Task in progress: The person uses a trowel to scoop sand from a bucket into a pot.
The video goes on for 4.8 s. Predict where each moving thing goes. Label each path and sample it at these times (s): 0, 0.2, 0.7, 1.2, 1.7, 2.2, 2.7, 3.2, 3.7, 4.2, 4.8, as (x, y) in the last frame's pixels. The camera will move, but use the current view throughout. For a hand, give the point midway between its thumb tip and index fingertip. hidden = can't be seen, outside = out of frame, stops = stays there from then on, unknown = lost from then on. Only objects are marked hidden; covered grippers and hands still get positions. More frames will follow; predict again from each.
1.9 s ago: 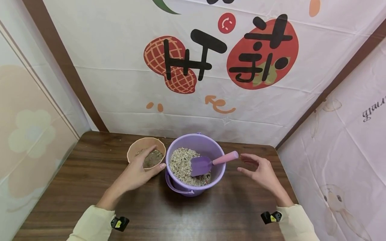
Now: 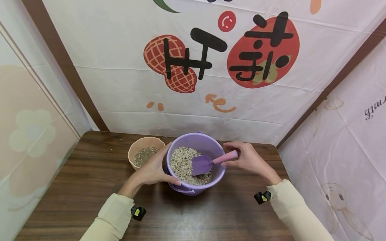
purple trowel with pink handle: (213, 162) (213, 162) (213, 162) (213, 161) (212, 162) (213, 157) (205, 159) (202, 161) (201, 161) (200, 160) (205, 158)
right hand: (215, 156) (213, 157) (212, 158) (212, 159) (209, 161) (211, 157) (205, 158) (201, 159) (200, 160) (199, 159) (206, 159)

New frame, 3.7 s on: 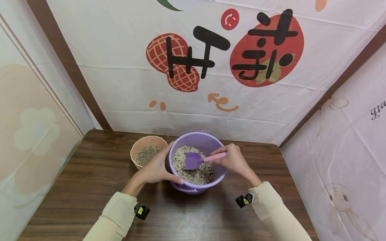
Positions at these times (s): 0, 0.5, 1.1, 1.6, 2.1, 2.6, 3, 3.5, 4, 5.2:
purple trowel with pink handle: (203, 160) (202, 159) (207, 158) (211, 158) (211, 158) (210, 158) (210, 158) (210, 155) (197, 144) (168, 138)
left hand: (174, 160) (173, 159) (173, 160) (172, 160) (157, 152) (137, 150) stops
right hand: (202, 159) (201, 159) (208, 159) (212, 160) (212, 159) (212, 160) (212, 159) (212, 156) (198, 146) (167, 137)

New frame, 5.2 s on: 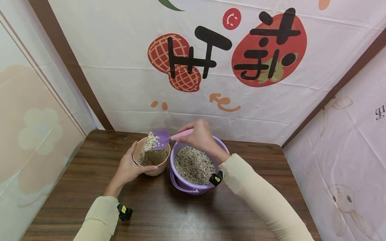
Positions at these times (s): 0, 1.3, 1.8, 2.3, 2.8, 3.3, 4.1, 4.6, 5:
purple trowel with pink handle: (170, 139) (164, 139) (164, 137) (179, 140) (203, 143) (215, 157) (215, 160) stops
right hand: (169, 137) (160, 136) (158, 136) (176, 140) (204, 144) (216, 158) (217, 162) stops

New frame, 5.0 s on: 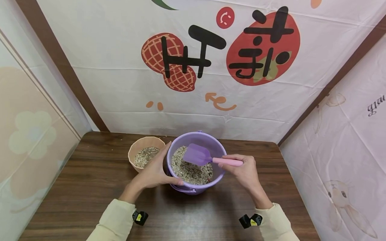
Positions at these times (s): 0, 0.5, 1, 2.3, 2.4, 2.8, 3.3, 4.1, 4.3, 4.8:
purple trowel with pink handle: (212, 160) (217, 155) (211, 155) (204, 162) (203, 162) (200, 161) (200, 159) (207, 152) (210, 151) (216, 147)
right hand: (213, 161) (216, 155) (207, 154) (201, 160) (200, 160) (199, 158) (199, 157) (208, 154) (211, 153) (217, 150)

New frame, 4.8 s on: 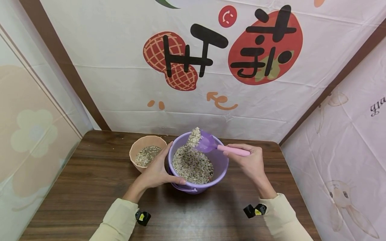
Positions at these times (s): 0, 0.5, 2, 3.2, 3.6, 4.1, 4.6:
purple trowel with pink handle: (217, 147) (219, 144) (218, 147) (209, 145) (196, 138) (183, 133) (172, 133)
left hand: (174, 159) (173, 160) (133, 148) (135, 154) (134, 154) unknown
right hand: (219, 149) (220, 148) (220, 149) (210, 146) (197, 140) (184, 134) (173, 132)

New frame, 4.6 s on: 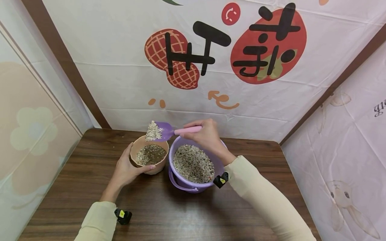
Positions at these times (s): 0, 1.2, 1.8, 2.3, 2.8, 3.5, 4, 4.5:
purple trowel with pink handle: (174, 132) (167, 136) (169, 135) (171, 133) (173, 131) (180, 133) (193, 136) (208, 143)
right hand: (174, 131) (165, 135) (165, 134) (166, 132) (168, 130) (177, 133) (194, 137) (208, 145)

